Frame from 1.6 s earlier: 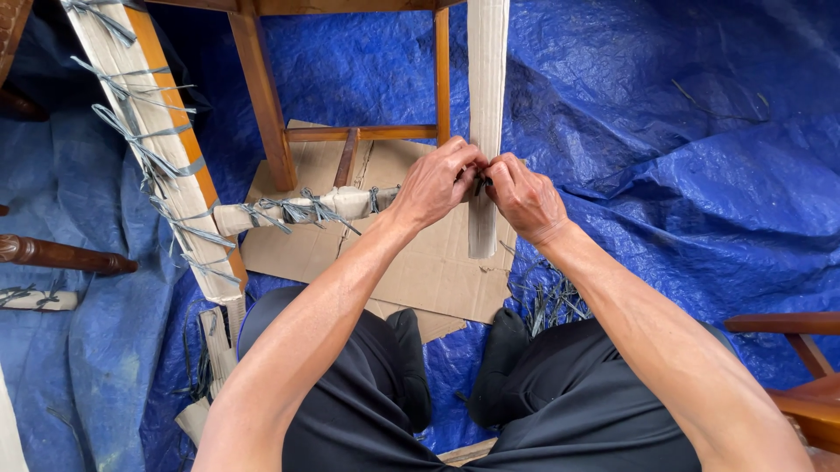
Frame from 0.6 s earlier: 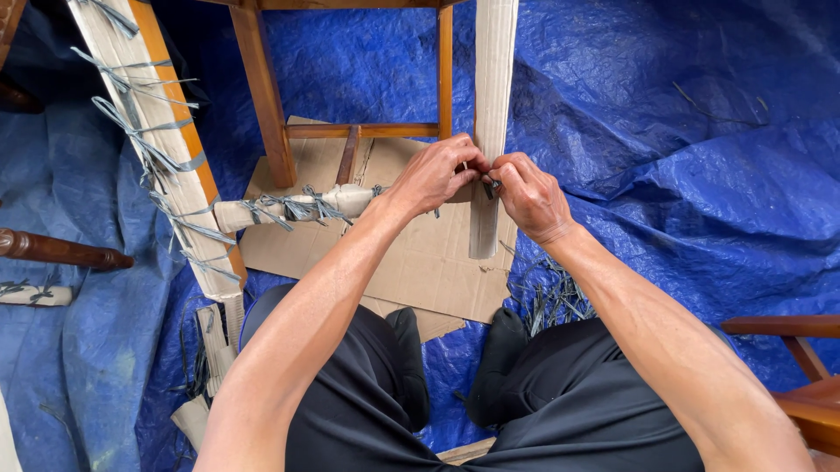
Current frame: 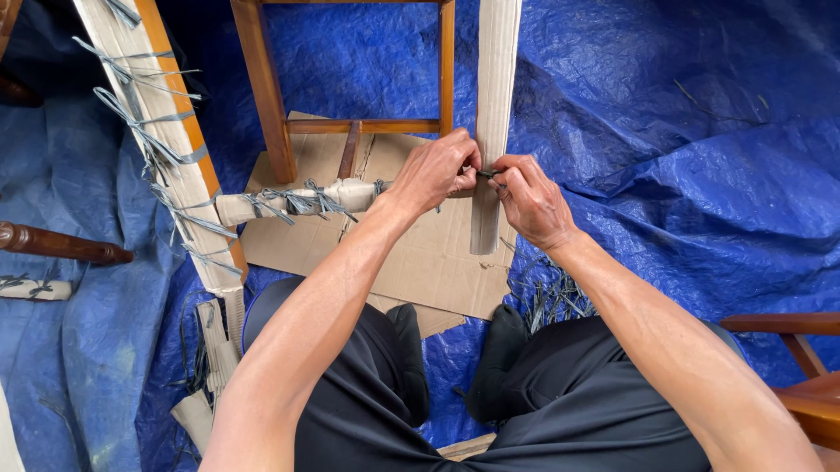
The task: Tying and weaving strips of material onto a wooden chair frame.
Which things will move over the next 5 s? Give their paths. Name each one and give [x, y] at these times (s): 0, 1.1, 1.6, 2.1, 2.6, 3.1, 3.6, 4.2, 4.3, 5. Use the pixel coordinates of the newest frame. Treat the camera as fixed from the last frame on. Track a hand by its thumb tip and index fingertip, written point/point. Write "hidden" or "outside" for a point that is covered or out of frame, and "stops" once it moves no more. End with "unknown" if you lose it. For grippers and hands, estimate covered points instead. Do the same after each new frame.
blue-grey plastic tie strip: [484, 173] [475, 217] stops
blue-grey plastic tie strip: [710, 113] [710, 113] [750, 54] [729, 86] [690, 145] [595, 287] [527, 349] [513, 283] [520, 283] [496, 268]
left hand: [468, 172]/[469, 166] [511, 153]/[519, 116] unknown
right hand: [496, 184]/[503, 183] [685, 164]/[699, 159] [698, 133]/[714, 124] [670, 131]/[676, 125] [593, 146]/[579, 145] [529, 202]/[518, 197] [509, 233]/[506, 225] [521, 225]/[513, 210] [531, 217]/[527, 212] [499, 236]/[483, 231]

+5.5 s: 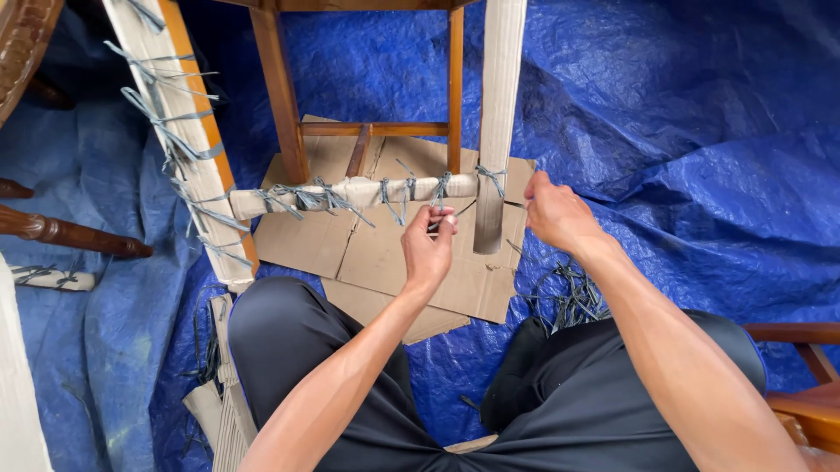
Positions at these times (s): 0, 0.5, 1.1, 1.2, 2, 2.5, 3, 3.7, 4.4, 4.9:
blue-grey plastic tie strip: [472, 203] [475, 200] [473, 197] [474, 198] [481, 214] [483, 217] [486, 218] [493, 202] [494, 202] [489, 211]
left hand: [450, 217]/[451, 214] [461, 222]/[460, 218] [447, 215]/[447, 208] [451, 220]/[452, 215] [466, 214]/[481, 205] [480, 206]/[482, 232] [479, 208]/[482, 218] [445, 193]/[453, 193] [443, 201]/[451, 207] [491, 212]/[487, 209]
right hand: [532, 200]/[530, 196] [516, 213]/[506, 207] [498, 201]/[500, 202] [500, 201]/[500, 203] [483, 225]/[488, 226] [489, 225]/[494, 218] [488, 221]/[494, 216] [528, 201]/[523, 210] [519, 197]/[510, 201] [490, 213]/[491, 203]

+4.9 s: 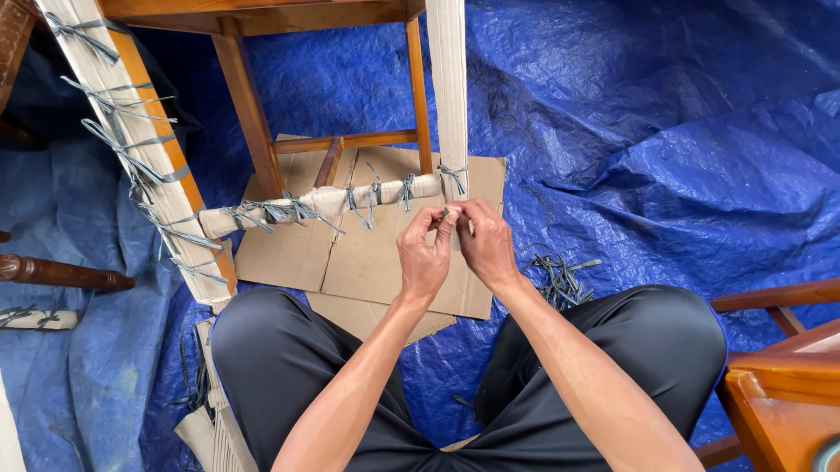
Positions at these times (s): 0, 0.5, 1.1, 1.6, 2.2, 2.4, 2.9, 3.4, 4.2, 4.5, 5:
blue-grey plastic tie strip: hidden hidden hidden hidden hidden hidden hidden hidden [493, 200] [486, 202] [467, 201]
left hand: [454, 214]/[451, 211] [444, 212]/[453, 201] [454, 210]/[450, 213] [447, 204]/[451, 209] [440, 200]/[443, 209] [440, 201]/[442, 210] [429, 230]/[434, 230] [428, 234]/[433, 233] [429, 230]/[433, 227] [430, 193]/[441, 193] [431, 199]/[436, 193]
right hand: [455, 215]/[456, 206] [461, 219]/[456, 212] [460, 211]/[467, 207] [457, 216]/[459, 210] [472, 208]/[475, 213] [475, 208]/[478, 212] [512, 245]/[513, 249] [507, 280]/[523, 280] [489, 202]/[484, 191] [476, 206]/[473, 200] [492, 205]/[487, 203]

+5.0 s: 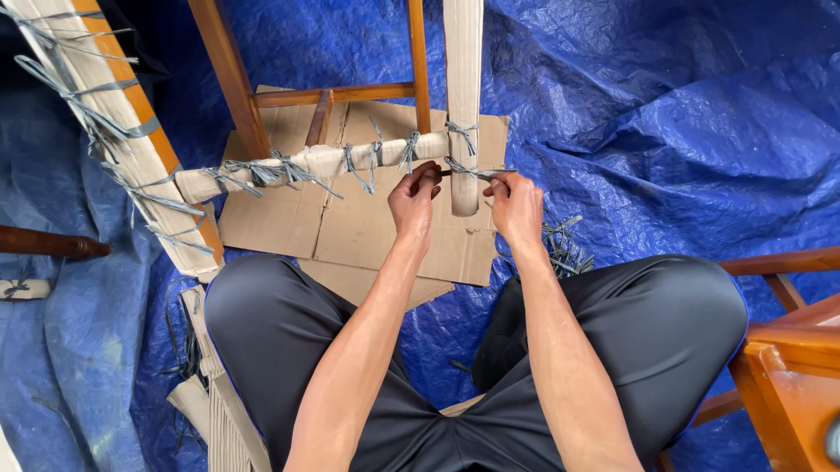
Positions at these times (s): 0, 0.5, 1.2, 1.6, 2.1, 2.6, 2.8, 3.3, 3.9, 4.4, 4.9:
blue-grey plastic tie strip: [470, 174] [447, 190] [465, 203] [467, 201] [472, 203] [467, 198] [456, 201] [445, 202] [452, 205] [462, 210] [464, 200]
left hand: [430, 171]/[436, 164] [432, 204]/[432, 196] [454, 218]/[455, 207] [453, 213]/[448, 202] [467, 221]/[465, 208] [464, 205]/[460, 188] [449, 201]/[440, 178] [430, 198]/[421, 192] [446, 202]/[447, 194] [451, 196]/[445, 205] [436, 196]/[438, 198]
right hand: [497, 180]/[492, 177] [474, 197]/[479, 194] [465, 193]/[471, 192] [464, 193]/[468, 188] [458, 197]/[460, 194] [456, 204]/[453, 198] [452, 202]/[450, 196] [452, 203]/[460, 210] [455, 209]/[454, 203] [459, 212]/[465, 206] [484, 199]/[489, 201]

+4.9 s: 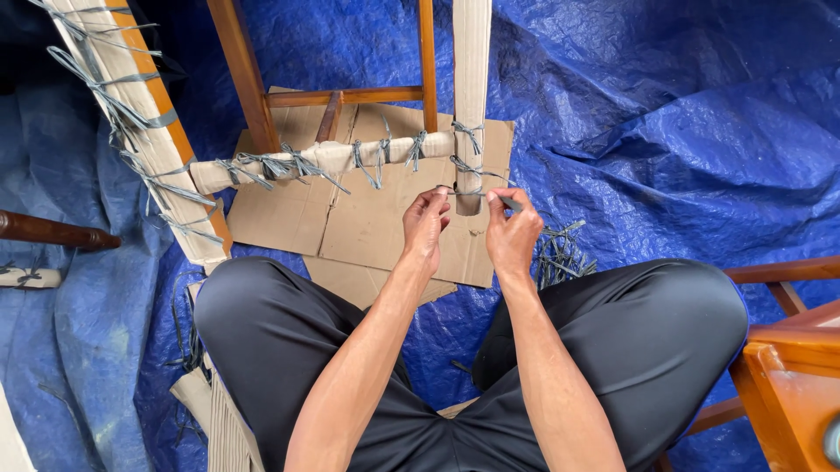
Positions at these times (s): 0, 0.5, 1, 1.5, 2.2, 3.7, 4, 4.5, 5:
left hand: [443, 191]/[445, 193] [423, 174]/[430, 180] [425, 176]/[432, 181] [425, 186]/[435, 194] [483, 191]/[475, 189] [465, 202]/[461, 194] [465, 203]/[461, 196] [467, 210]/[460, 197] [465, 208]/[459, 204]
right hand: [491, 192]/[496, 194] [507, 187]/[494, 194] [492, 195]/[484, 193] [490, 193]/[485, 194] [467, 196]/[467, 195] [472, 202]/[475, 194] [472, 199]/[472, 195] [474, 202]/[471, 199] [468, 196]/[472, 201]

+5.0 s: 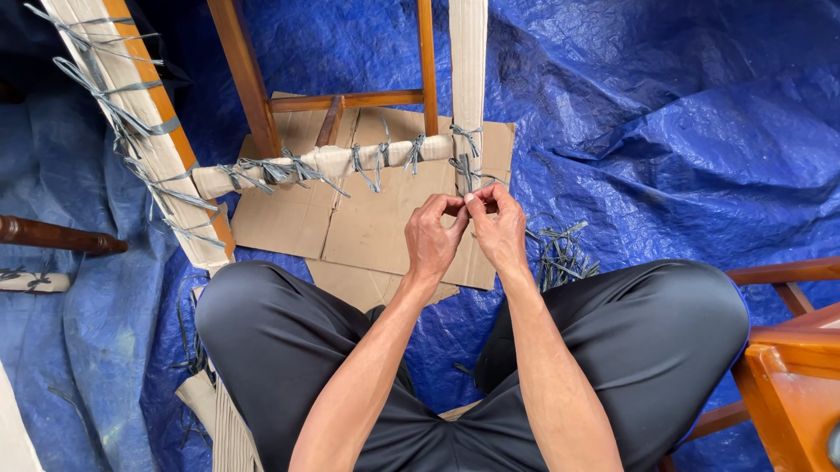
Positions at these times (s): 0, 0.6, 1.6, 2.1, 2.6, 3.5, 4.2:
blue-grey plastic tie strip: [469, 193] [477, 192] [481, 191] [488, 175] stops
bunch of blue-grey plastic strips: [562, 256] [562, 256] [562, 256] [562, 256] [562, 256] [566, 231] [544, 227]
left hand: [466, 208]/[460, 205] [450, 201]/[445, 201] [454, 205]/[446, 199] unknown
right hand: [469, 196]/[473, 201] [489, 191]/[490, 194] [517, 186]/[510, 190] [497, 245]/[500, 249] [522, 240]/[564, 244] [565, 277]/[577, 284] [549, 238]/[558, 235]

